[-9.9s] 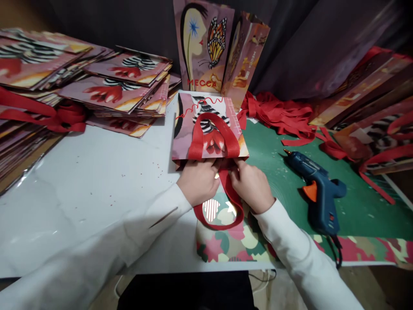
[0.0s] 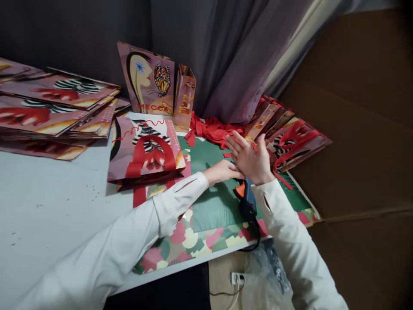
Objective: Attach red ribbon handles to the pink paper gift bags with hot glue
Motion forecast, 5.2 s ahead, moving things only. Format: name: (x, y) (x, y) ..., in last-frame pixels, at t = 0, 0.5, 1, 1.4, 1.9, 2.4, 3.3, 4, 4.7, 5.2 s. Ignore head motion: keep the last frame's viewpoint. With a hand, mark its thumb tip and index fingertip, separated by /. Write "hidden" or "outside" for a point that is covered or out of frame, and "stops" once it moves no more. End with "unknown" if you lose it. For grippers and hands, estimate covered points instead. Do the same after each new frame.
left hand: (246, 178)/(244, 177) (222, 150)/(220, 150) (229, 124)/(234, 134) (210, 123)/(234, 145) (217, 144)/(228, 169) (178, 204)/(176, 186) (150, 192)/(153, 182) (148, 193)/(152, 184) (147, 197)/(153, 182) (147, 198)/(153, 185)
right hand: (264, 131)/(229, 130) (366, 139)/(317, 123) (340, 159)/(309, 122) (239, 146)/(239, 138) (231, 143)/(227, 149) (201, 180)/(197, 180) (174, 178)/(172, 171) (175, 180)/(170, 174) (175, 179)/(174, 176) (175, 179)/(171, 173)

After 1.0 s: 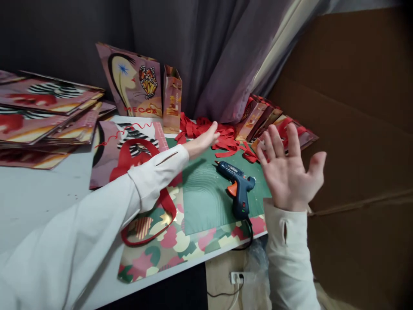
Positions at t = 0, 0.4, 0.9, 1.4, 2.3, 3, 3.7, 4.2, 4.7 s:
left hand: (216, 124)/(223, 134) (195, 124)/(222, 145) (204, 145)/(218, 170) (168, 208)/(166, 190) (138, 198)/(141, 187) (136, 199)/(140, 189) (134, 203)/(141, 188) stops
right hand: (318, 154)/(290, 119) (228, 145)/(229, 138) (218, 143)/(215, 149) (191, 182)/(187, 182) (164, 182)/(162, 175) (166, 184)/(161, 178) (166, 183)/(164, 180) (165, 183)/(161, 177) (165, 182)/(165, 180)

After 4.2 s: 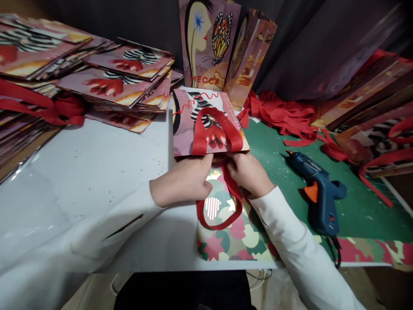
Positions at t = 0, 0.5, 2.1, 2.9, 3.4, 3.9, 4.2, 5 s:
left hand: (205, 180)/(209, 166) (203, 180)/(210, 165) (204, 181)/(212, 161) (203, 182)/(213, 160) (203, 183)/(215, 159) (206, 180)/(217, 155) stops

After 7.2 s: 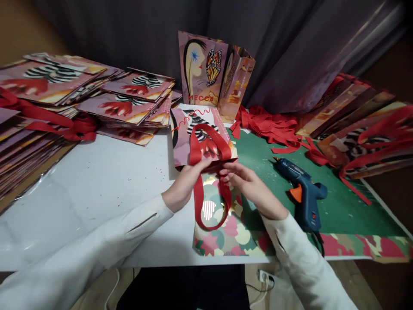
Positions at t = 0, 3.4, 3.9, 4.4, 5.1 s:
right hand: (229, 172)/(223, 166) (231, 168)/(231, 169) stops

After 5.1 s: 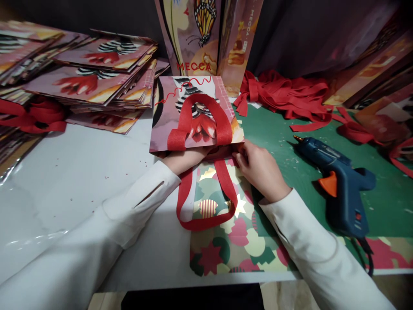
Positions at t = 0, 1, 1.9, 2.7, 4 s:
left hand: (217, 134)/(217, 122) (222, 150)/(220, 146) (227, 150)/(232, 146) (230, 150)/(233, 148) (228, 147)/(235, 146)
right hand: (237, 155)/(236, 154) (233, 155)/(238, 157) (229, 160)/(226, 161) (230, 157)/(228, 159) (267, 134)/(268, 152)

